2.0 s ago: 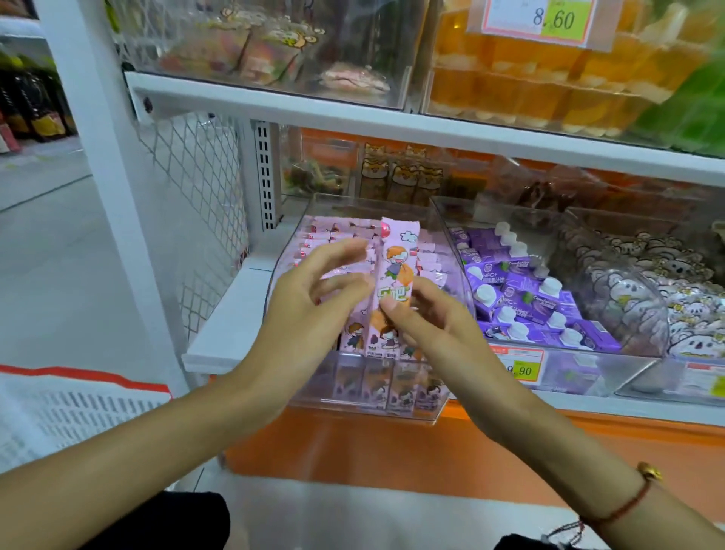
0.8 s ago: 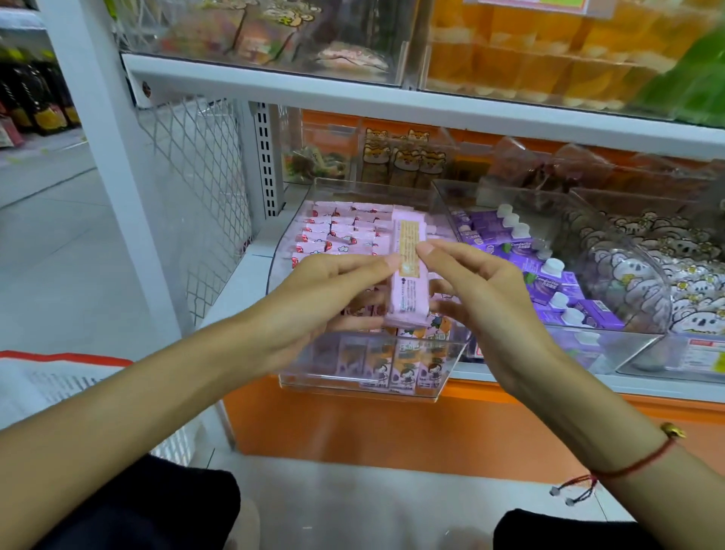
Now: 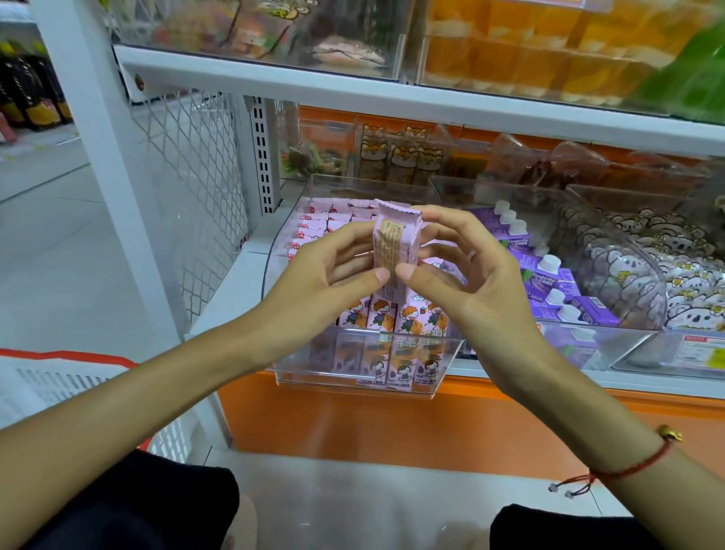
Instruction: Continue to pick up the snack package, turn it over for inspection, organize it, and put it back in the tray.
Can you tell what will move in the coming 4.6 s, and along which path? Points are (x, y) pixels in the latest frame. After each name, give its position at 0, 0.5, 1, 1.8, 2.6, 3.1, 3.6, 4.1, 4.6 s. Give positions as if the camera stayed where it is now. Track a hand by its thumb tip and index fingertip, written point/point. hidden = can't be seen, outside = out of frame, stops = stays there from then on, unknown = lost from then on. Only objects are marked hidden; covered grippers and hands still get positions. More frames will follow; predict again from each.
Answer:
pink cartoon snack package: (394, 247) (369, 232) (396, 241) (340, 184) (361, 215) hidden hidden hidden hidden
pink cartoon snack package: hidden hidden hidden hidden hidden (359, 226) (347, 184) (368, 242) (407, 254)
left hand: (385, 277)/(395, 235) (380, 236)/(357, 207) (383, 246)/(378, 218) (348, 186)/(339, 168) (369, 223)/(362, 208) (369, 223)/(369, 224) (333, 138)/(335, 146) (348, 197)/(359, 193) (419, 298)/(398, 250)
right hand: (397, 270)/(412, 218) (388, 270)/(397, 241) (419, 245)/(420, 226) (355, 228)/(358, 224) (366, 235)/(358, 215) (347, 303)/(344, 272) (346, 303)/(343, 273) (370, 263)/(375, 219) (403, 259)/(406, 247)

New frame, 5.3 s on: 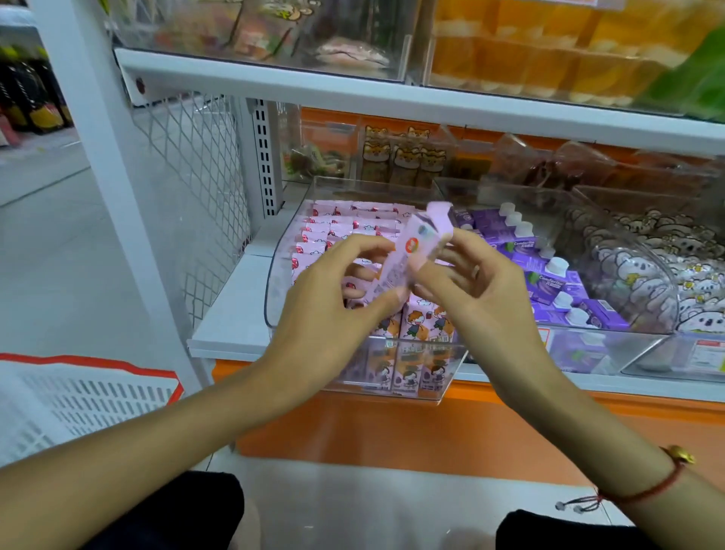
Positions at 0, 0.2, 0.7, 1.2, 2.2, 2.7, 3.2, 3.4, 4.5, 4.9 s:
pink cartoon snack package: (408, 252) (407, 257) (410, 272) (403, 240) (444, 199) (412, 181) (374, 209) (366, 229) hidden hidden
pink cartoon snack package: hidden hidden hidden hidden hidden hidden hidden hidden (322, 216) (405, 259)
left hand: (408, 285)/(404, 245) (389, 266)/(400, 242) (389, 281)/(411, 269) (390, 271)/(402, 220) (363, 174)/(370, 189) (364, 235)/(359, 230) (358, 234)/(363, 231) (359, 232)/(364, 230) (287, 161)/(290, 156) (349, 229)/(362, 218)
right hand: (408, 258)/(406, 247) (423, 248)/(417, 229) (421, 251)/(435, 218) (423, 256)/(418, 204) (419, 219)/(450, 180) (400, 183)/(423, 175) (372, 212)/(372, 181) (367, 226)/(366, 238) (382, 238)/(372, 225) (399, 262)/(398, 248)

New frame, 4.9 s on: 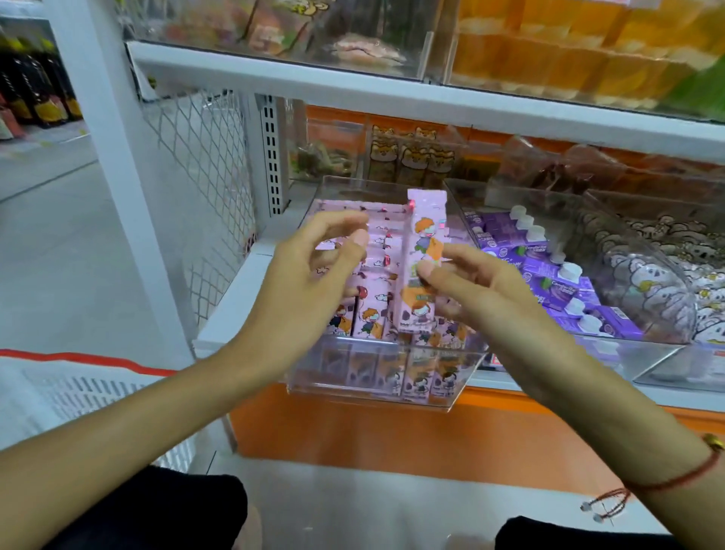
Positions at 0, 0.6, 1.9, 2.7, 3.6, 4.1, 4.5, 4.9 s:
pink cartoon snack package: (420, 263) (421, 260) (408, 251) (408, 245) (356, 218) (363, 208) (372, 220) (371, 239)
left hand: (365, 232)/(378, 220) (420, 296)/(404, 253) (395, 282)/(406, 227) (385, 259)/(388, 211) (351, 227)/(366, 187) (366, 213)/(376, 186) (376, 237)/(378, 204) (382, 228)/(378, 236)
right hand: (415, 266)/(413, 251) (422, 262)/(404, 249) (411, 273)/(414, 224) (440, 247)/(438, 232) (363, 303)/(365, 258) (366, 301)/(369, 260) (355, 289)/(367, 251) (375, 292)/(370, 252)

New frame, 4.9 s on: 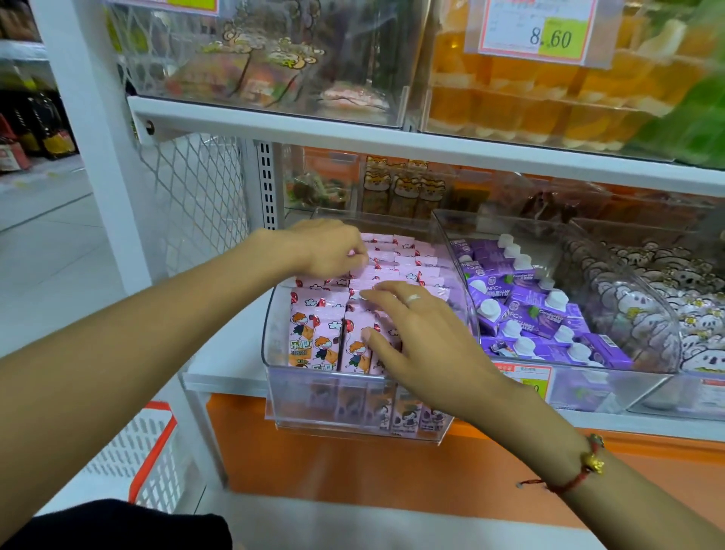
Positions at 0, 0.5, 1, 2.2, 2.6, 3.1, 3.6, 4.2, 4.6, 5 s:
pink cartoon snack package: hidden (356, 267) (330, 246) (413, 291) (415, 287) (407, 288) (399, 281) (381, 252) (350, 232) (344, 251)
left hand: (370, 260)/(367, 267) (361, 241)/(362, 244) (292, 187)/(297, 189) (411, 325)/(410, 275) (398, 303)/(407, 273) (396, 313)/(409, 288) (387, 312)/(409, 278) (376, 267)/(350, 207) (340, 234)/(310, 203) (349, 253)/(346, 213)
right hand: (361, 325)/(357, 285) (366, 335)/(357, 300) (394, 277)/(387, 244) (428, 283)/(428, 263) (432, 280)/(429, 258) (418, 299)/(423, 245) (395, 303)/(409, 255) (419, 270)/(405, 262) (394, 255)/(393, 247) (352, 339)/(358, 281)

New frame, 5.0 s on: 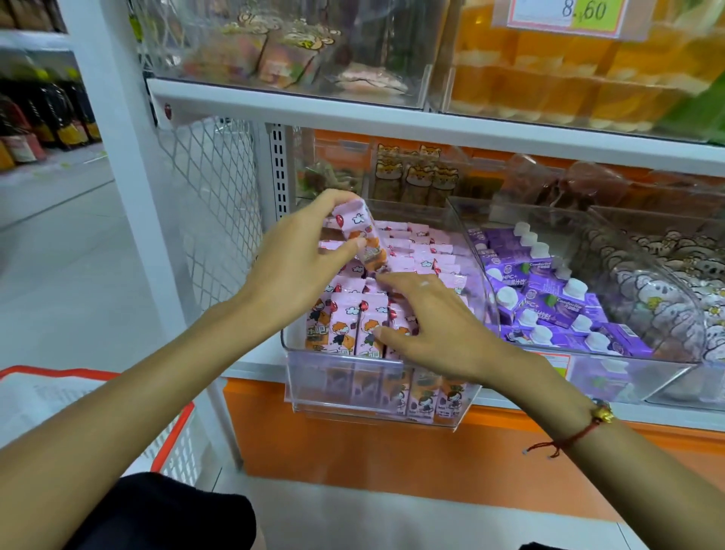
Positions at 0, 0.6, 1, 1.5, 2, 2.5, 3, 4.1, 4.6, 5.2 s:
pink cartoon snack package: (362, 236) (378, 260) (375, 279) hidden hidden hidden hidden hidden hidden hidden
pink cartoon snack package: hidden hidden hidden (376, 288) (373, 235) (428, 285) (423, 264) (425, 282) (423, 269) (401, 239)
left hand: (367, 238)/(364, 197) (379, 266)/(385, 236) (388, 265)/(375, 274) (386, 276)/(382, 278) (353, 168)/(362, 171) (425, 289)/(422, 254) (417, 283)/(417, 255) (424, 275)/(435, 289) (421, 293)/(419, 263) (410, 261)/(390, 239)
right hand: (369, 325)/(375, 267) (381, 327)/(374, 283) (382, 319)/(377, 273) (391, 322)/(373, 297) (391, 298)/(409, 250) (421, 277)/(415, 275) (434, 269)/(419, 244) (450, 250)/(442, 251) (426, 290)/(426, 244) (410, 286)/(425, 246)

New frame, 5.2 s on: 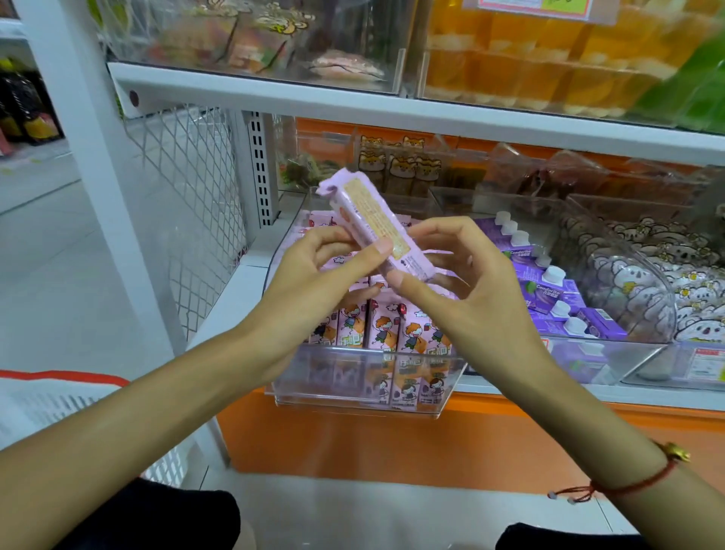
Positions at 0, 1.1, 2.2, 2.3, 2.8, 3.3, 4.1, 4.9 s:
pink cartoon snack package: (378, 227) (331, 227) (358, 277) hidden hidden hidden hidden hidden
pink cartoon snack package: (352, 323) (352, 323) (352, 323) (352, 323) (355, 309) (440, 247) (450, 259) (414, 248)
left hand: (387, 248)/(368, 228) (331, 216)/(308, 178) (370, 279)/(374, 262) (371, 316)/(374, 285) (374, 292)/(373, 272) (356, 191)/(379, 182) (433, 297)/(421, 259) (415, 277)/(407, 224)
right hand: (388, 274)/(402, 234) (361, 295)/(350, 279) (391, 295)/(374, 283) (390, 305)/(374, 290) (387, 309)/(370, 290) (409, 258)/(416, 239) (414, 257)/(433, 252) (419, 253)/(427, 236)

